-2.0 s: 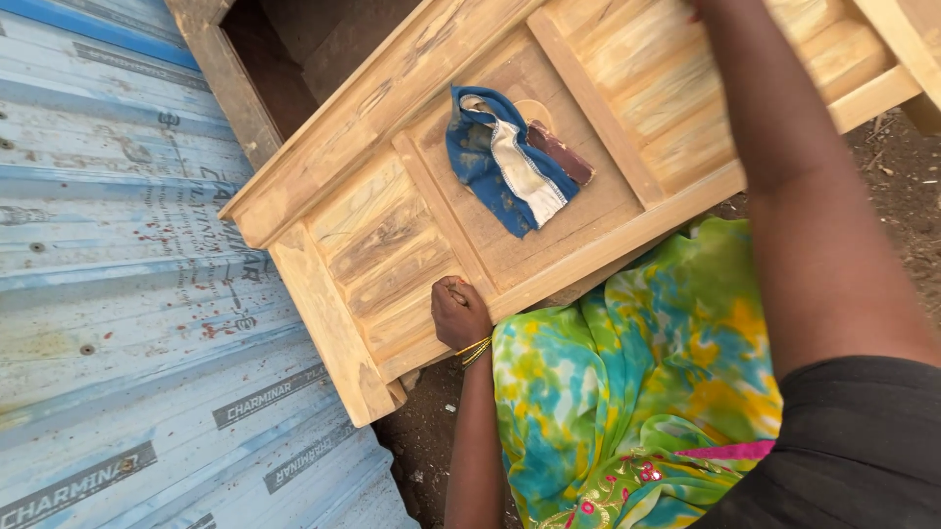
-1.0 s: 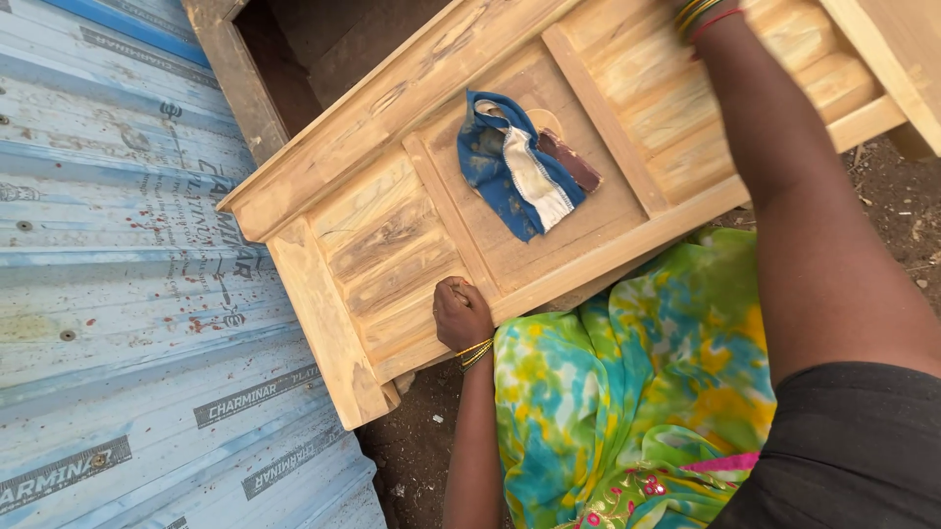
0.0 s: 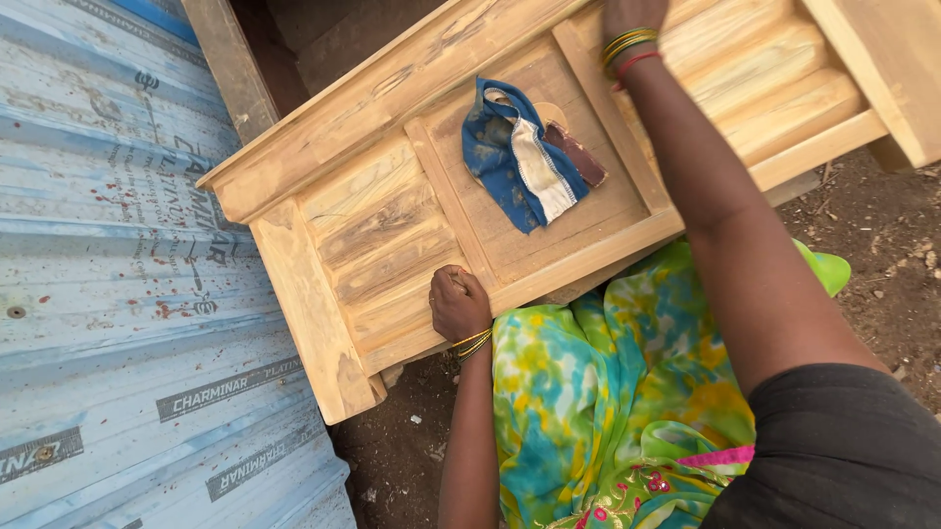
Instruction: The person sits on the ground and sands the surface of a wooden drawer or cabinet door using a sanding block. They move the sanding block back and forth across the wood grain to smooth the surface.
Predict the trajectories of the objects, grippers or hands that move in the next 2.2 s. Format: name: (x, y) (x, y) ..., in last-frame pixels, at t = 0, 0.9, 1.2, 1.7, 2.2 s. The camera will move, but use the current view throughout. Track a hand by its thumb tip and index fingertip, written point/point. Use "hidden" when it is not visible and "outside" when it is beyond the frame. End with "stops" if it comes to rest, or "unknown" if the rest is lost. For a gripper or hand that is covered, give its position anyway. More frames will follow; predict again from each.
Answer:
small piece of sandpaper: (587, 28) (580, 35) (578, 33) (614, 8) outside
right hand: (607, 20)/(612, 18) (587, 29)/(580, 32) (591, 31)/(588, 33) (593, 31)/(598, 29) outside

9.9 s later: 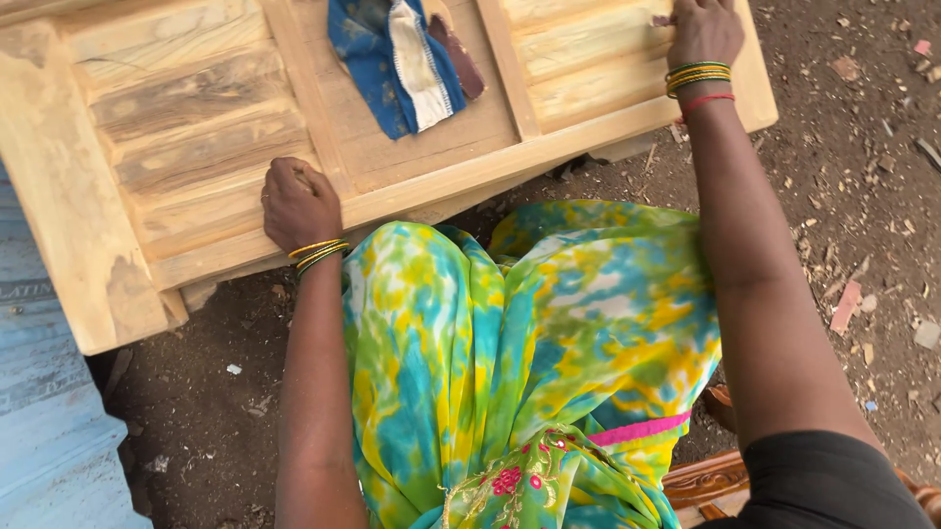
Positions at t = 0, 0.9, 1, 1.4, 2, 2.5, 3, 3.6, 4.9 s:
small piece of sandpaper: (662, 21) (537, 88) (530, 83) (602, 65) (542, 73) (527, 78) (532, 79) (588, 59) (558, 72)
right hand: (678, 19)/(674, 22) (553, 84)/(554, 87) (542, 84)/(539, 85) (599, 70)/(607, 64) (549, 72)/(544, 72) (541, 78)/(528, 80) (544, 78)/(527, 81) (580, 61)/(577, 70) (565, 79)/(562, 79)

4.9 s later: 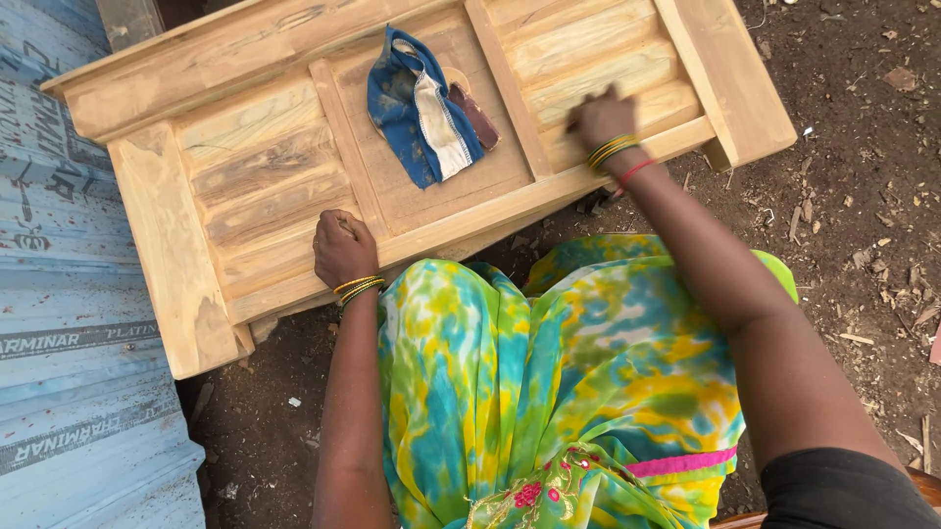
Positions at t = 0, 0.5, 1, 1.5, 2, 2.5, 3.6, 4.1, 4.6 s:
small piece of sandpaper: (575, 121) (610, 99) (621, 93) (633, 80) (622, 91) (593, 112) (635, 100) (636, 98) (633, 105)
right hand: (582, 126)/(580, 127) (606, 107)/(606, 102) (613, 100)/(614, 97) (632, 94)/(633, 91) (619, 100)/(615, 103) (593, 115)/(585, 112) (629, 104)/(625, 106) stops

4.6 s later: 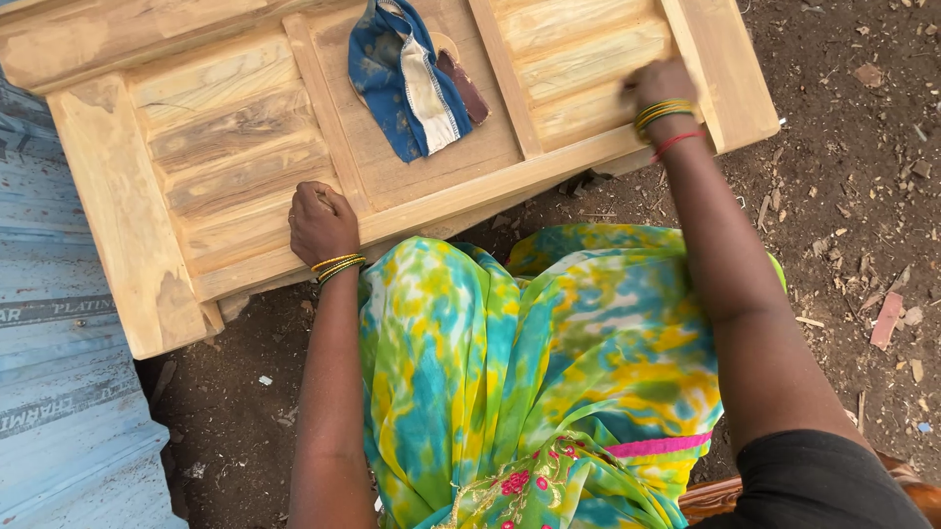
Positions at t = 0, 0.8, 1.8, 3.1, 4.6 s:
small piece of sandpaper: (628, 88) (604, 119) (583, 110) (583, 102) (629, 75)
right hand: (628, 92)/(623, 86) (607, 121)/(608, 120) (589, 136)/(579, 112) (603, 118)/(593, 87) (622, 80)/(615, 77)

